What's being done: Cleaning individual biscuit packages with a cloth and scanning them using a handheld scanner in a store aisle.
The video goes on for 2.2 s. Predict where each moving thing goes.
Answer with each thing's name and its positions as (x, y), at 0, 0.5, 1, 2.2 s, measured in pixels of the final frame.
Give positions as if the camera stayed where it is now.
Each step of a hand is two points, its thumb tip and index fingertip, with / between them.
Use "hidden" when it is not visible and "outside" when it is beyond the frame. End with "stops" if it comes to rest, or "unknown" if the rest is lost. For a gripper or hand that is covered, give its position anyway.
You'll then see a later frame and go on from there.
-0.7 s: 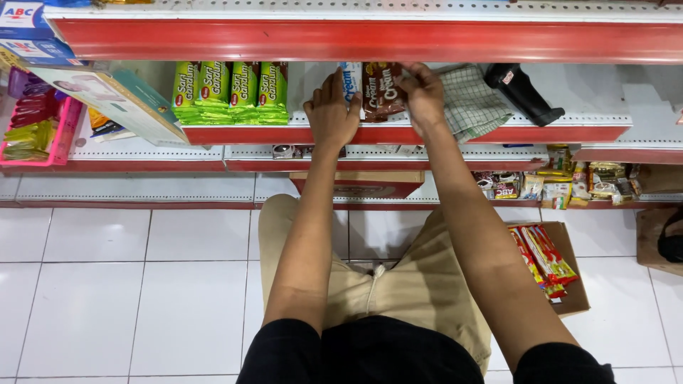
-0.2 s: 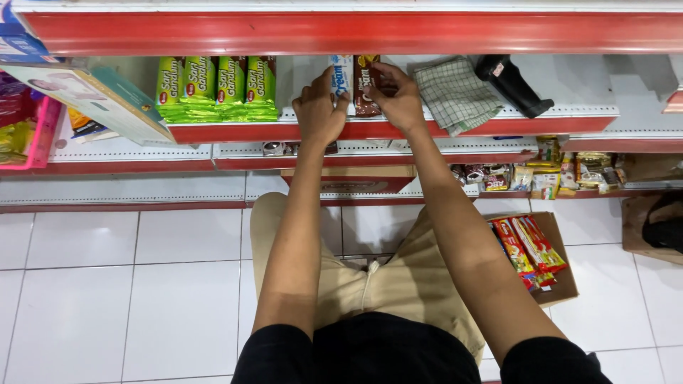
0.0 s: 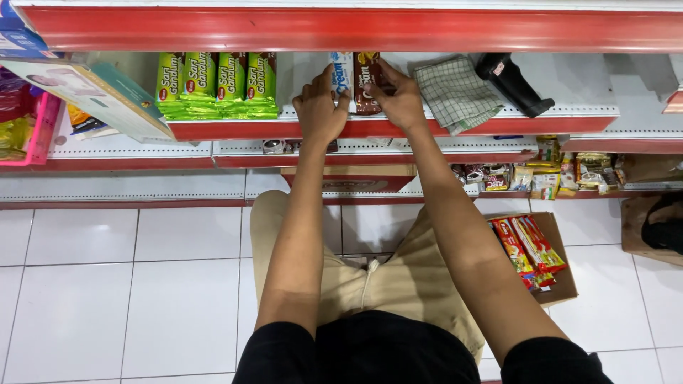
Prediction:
left hand: (347, 94)/(327, 64) (341, 82)/(311, 49) (452, 195)/(452, 185) (440, 212)/(432, 199)
right hand: (363, 87)/(382, 57) (366, 89)/(382, 56) (469, 252)/(465, 249) (416, 262)/(436, 251)

